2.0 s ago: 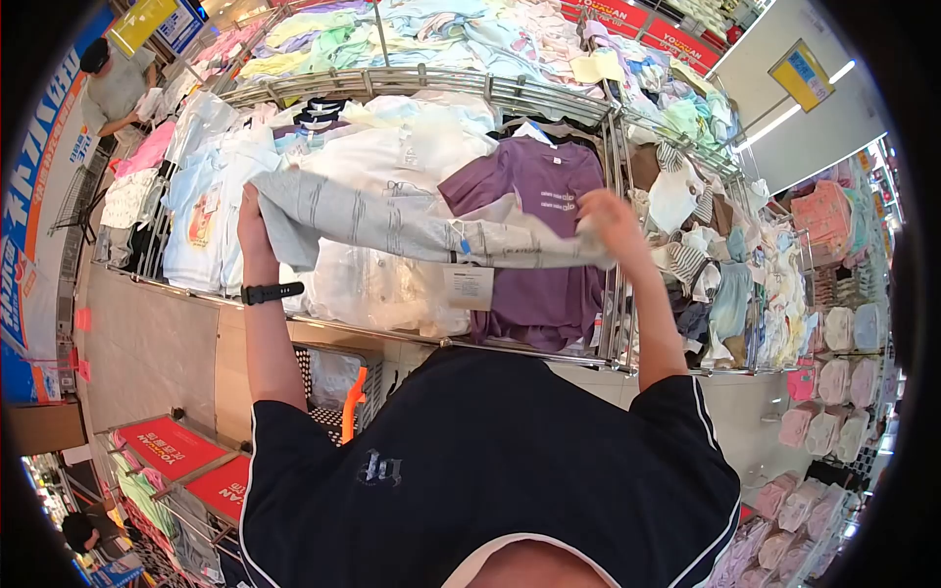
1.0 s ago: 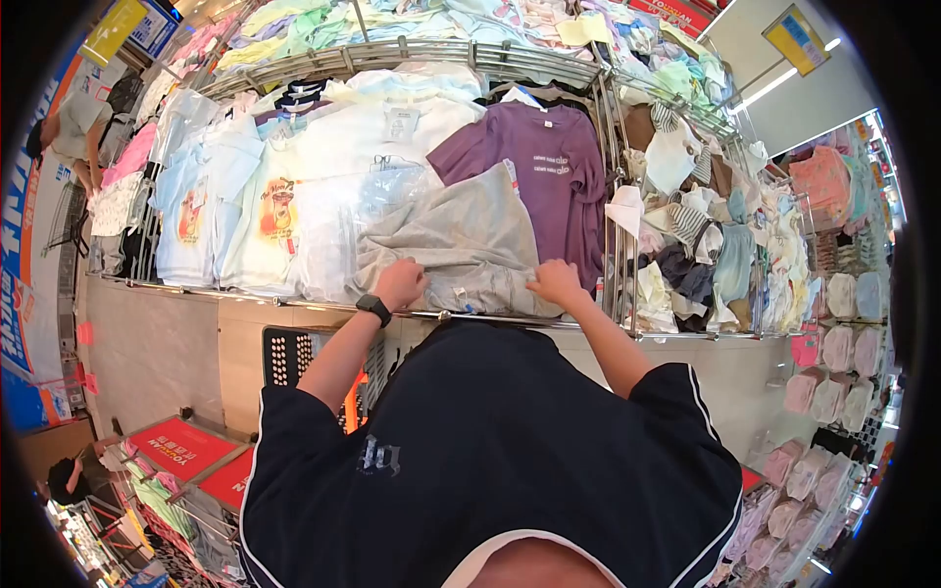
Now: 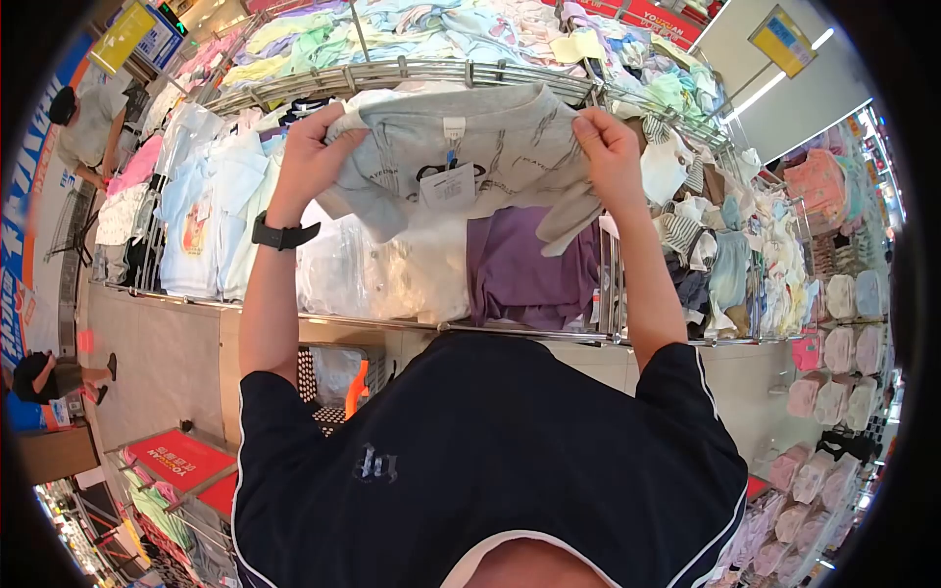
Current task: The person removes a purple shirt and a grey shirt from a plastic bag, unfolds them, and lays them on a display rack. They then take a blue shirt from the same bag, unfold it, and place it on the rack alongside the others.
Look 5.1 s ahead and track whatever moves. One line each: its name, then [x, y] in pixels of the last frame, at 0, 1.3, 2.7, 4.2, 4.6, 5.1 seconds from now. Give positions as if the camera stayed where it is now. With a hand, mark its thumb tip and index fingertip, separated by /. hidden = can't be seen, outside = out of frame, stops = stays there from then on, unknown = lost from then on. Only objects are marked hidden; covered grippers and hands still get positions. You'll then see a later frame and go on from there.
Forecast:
grey printed T-shirt: [459, 154] [506, 252] [483, 257] [467, 244] [482, 241] [535, 177]
left hand: [361, 133]/[362, 122] [575, 299]/[572, 287] [474, 196]/[474, 220] [467, 194]/[481, 189] [490, 227]/[513, 201] [443, 78]/[449, 58]
right hand: [573, 119]/[569, 126] [556, 220]/[523, 224] [538, 257]/[538, 246] [471, 272]/[490, 212] [542, 194]/[542, 183] [619, 146]/[638, 146]

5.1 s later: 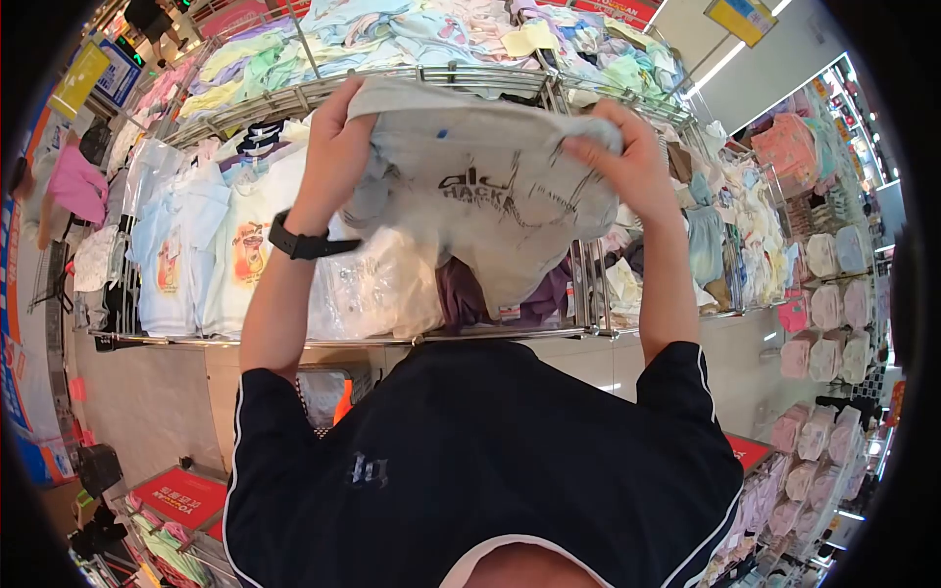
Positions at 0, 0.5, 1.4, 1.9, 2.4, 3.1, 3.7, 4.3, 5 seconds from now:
grey printed T-shirt: [482, 188] [526, 205] [488, 231] [491, 216] [491, 221] [494, 228] [487, 230] [488, 232] [494, 220]
left hand: [378, 97]/[383, 74] [419, 170]/[422, 163] [453, 140]/[450, 140] [463, 122]/[456, 121] [460, 278]/[446, 285] [439, 276]/[427, 268] [409, 169]/[393, 160] [442, 194]/[435, 163] [451, 311]/[437, 311]
right hand: [568, 144]/[590, 140] [675, 177]/[683, 167] [528, 146]/[528, 140] [521, 133]/[523, 124] [542, 261]/[553, 262] [550, 281]/[553, 269] [531, 202]/[534, 190] [538, 182]/[539, 172] [530, 242]/[520, 219]

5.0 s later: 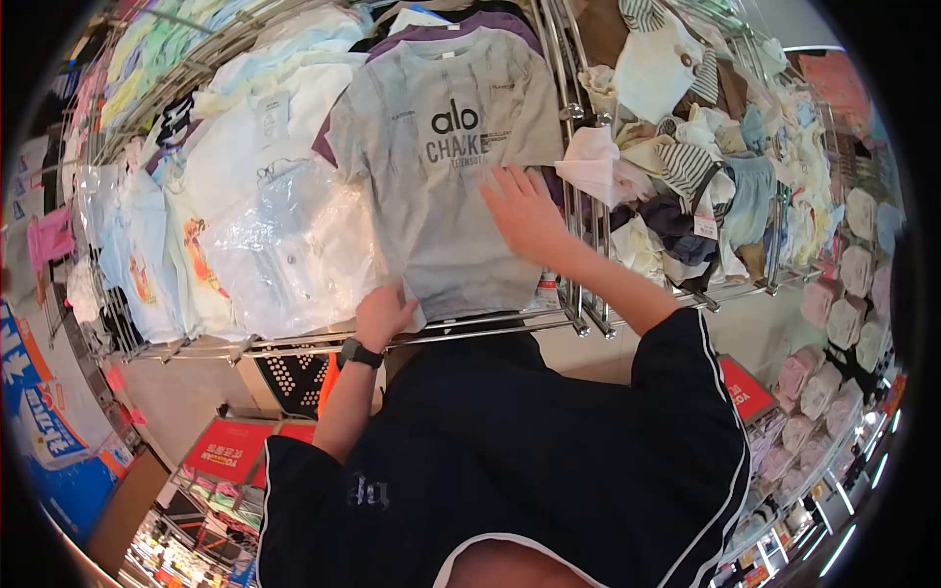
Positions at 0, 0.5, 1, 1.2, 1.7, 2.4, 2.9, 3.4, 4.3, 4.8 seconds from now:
grey printed T-shirt: [456, 176] [438, 180] stops
translucent plastic garment bag: [291, 250] [291, 250] [304, 251] [289, 253] [223, 429] [306, 379] [311, 354] [318, 349] [339, 334] [346, 326]
translucent plastic garment bag: hidden hidden hidden hidden hidden hidden hidden [349, 345] [364, 375] [320, 386]
black shopping basket with orange handle: [306, 382] [306, 382] [280, 440] [291, 417] [307, 386] stops
left hand: [411, 302]/[396, 300] [391, 330]/[384, 325] [326, 425]/[317, 421] [332, 429]/[320, 420] [282, 457]/[248, 464] [318, 406]/[314, 415] [335, 364]/[319, 374] [362, 347]/[363, 343] [380, 388]/[384, 386] [336, 398]/[330, 395]
right hand: [502, 218]/[487, 186] [460, 294]/[452, 274] [344, 313]/[330, 301] [323, 304]/[323, 301] [290, 469]/[283, 469] [285, 361]/[279, 348] [288, 349]/[281, 341] [280, 358]/[259, 353] [321, 342]/[320, 344] [323, 448]/[322, 450]

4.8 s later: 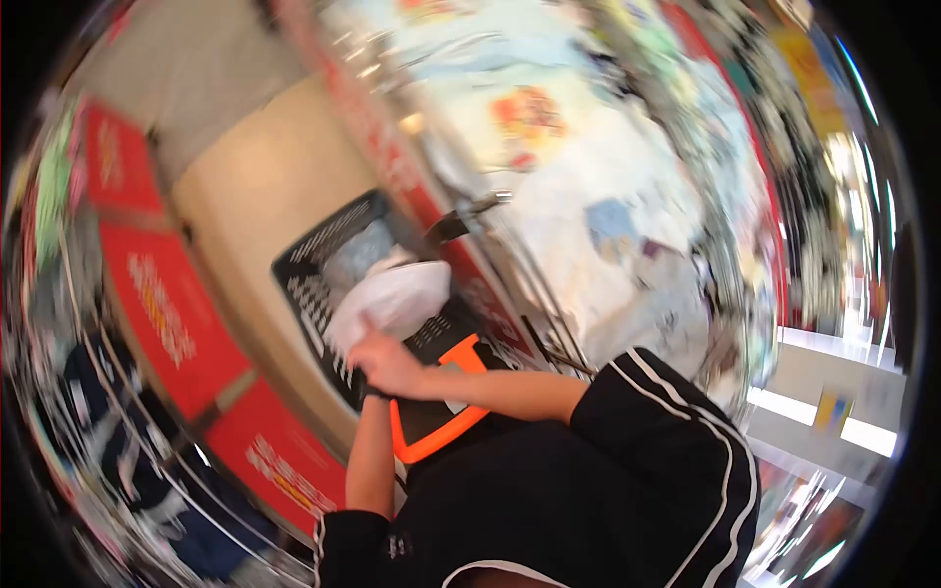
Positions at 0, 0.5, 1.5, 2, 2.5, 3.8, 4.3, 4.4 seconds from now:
blue T-shirt: hidden hidden hidden [525, 352] [581, 311] [626, 282] stops
translucent plastic garment bag: [388, 301] [337, 335] [554, 449] [549, 412] [613, 365] [665, 322] [661, 331] [655, 326]
left hand: [392, 332]/[373, 317] [310, 351]/[309, 333] [510, 461]/[508, 429] [533, 394]/[542, 373] [586, 344]/[590, 331] [647, 385]/[638, 378] [634, 399]/[627, 395] [632, 405]/[627, 400]
right hand: [363, 364]/[358, 364] [478, 427]/[478, 413] [590, 413]/[585, 359] [641, 407]/[659, 354] [601, 423]/[615, 397] [669, 348]/[661, 348] [687, 338]/[672, 340] [689, 333]/[677, 335]

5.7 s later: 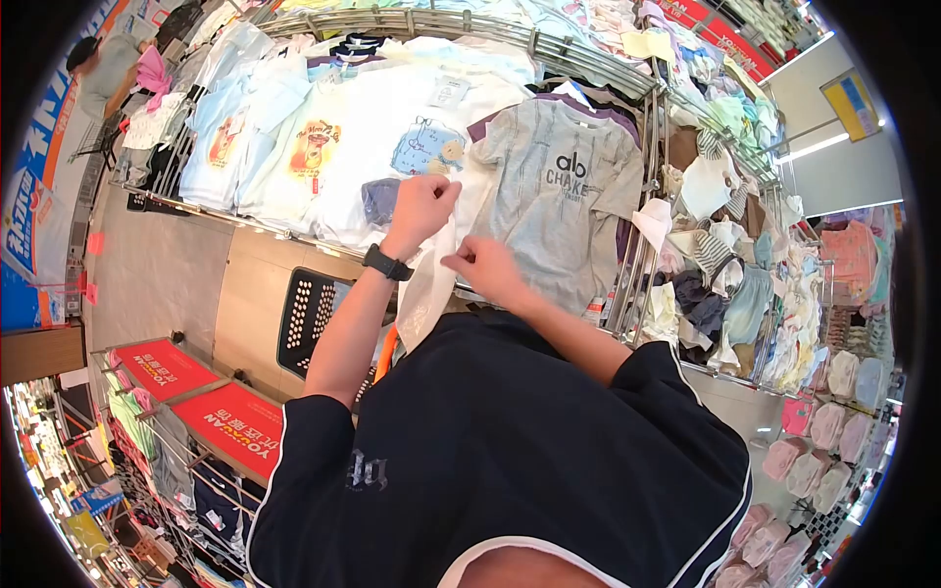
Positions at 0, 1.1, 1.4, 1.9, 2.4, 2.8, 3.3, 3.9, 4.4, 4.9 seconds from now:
blue T-shirt: [384, 201] [384, 201] [384, 201] [384, 201] [384, 201] [384, 201] [384, 201] [384, 201] [384, 201] [434, 211]
translucent plastic garment bag: [434, 235] [426, 221] [429, 218] [422, 219] [422, 217] [433, 217] [433, 215] [439, 214] [455, 212] [485, 245]
left hand: [459, 186]/[448, 201] [461, 253]/[457, 260] [463, 252]/[456, 255] [461, 255]/[453, 257] [454, 254]/[446, 254] [466, 256]/[454, 252] [452, 283]/[444, 286] [480, 252]/[464, 258] [474, 225]/[469, 228] [540, 310]/[539, 302]
right hand: [447, 260]/[463, 261] [466, 246]/[460, 254] [469, 248]/[459, 253] [466, 252]/[454, 256] [468, 252]/[465, 254] [481, 246]/[479, 249] [495, 223]/[493, 228] [489, 228]/[489, 230] [484, 240]/[486, 236] [436, 232]/[428, 199]

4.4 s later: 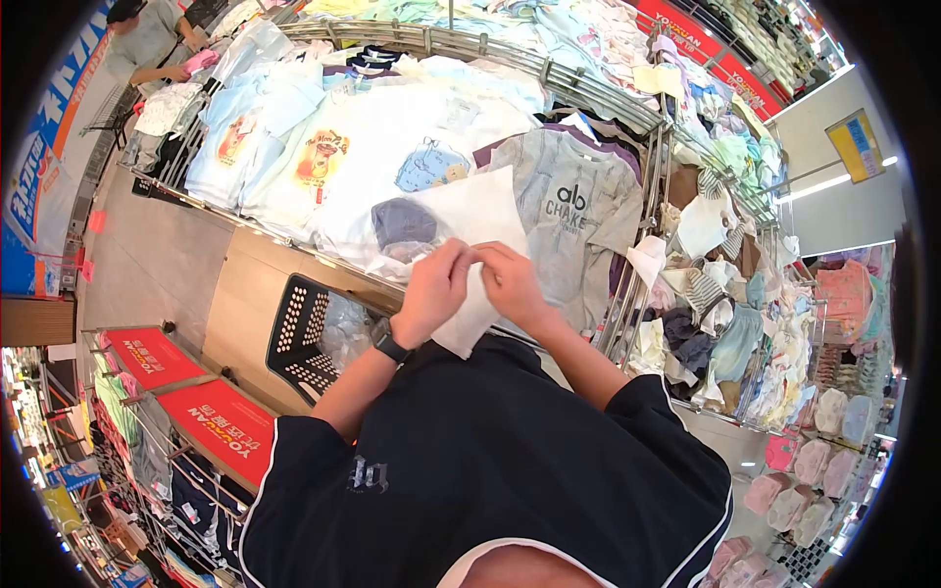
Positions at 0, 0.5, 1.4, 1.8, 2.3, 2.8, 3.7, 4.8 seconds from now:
blue T-shirt: [404, 225] [433, 235] [438, 229] [479, 251] [463, 219] [468, 233] [538, 209] [529, 198]
translucent plastic garment bag: [453, 240] [480, 270] [464, 268] [363, 231] [346, 201] stops
left hand: [470, 254]/[465, 257] [527, 342]/[526, 334] [403, 210]/[396, 204] [281, 197]/[267, 204] [450, 223]/[466, 221] [445, 199]/[460, 208] [411, 213]/[420, 199] [439, 204]/[432, 200]
right hand: [479, 268]/[481, 265] [433, 254]/[429, 221] [451, 236]/[452, 229] [512, 254]/[520, 232] [472, 268]/[485, 236] [529, 249]/[529, 245] [672, 184]/[675, 179] [606, 200]/[625, 197]

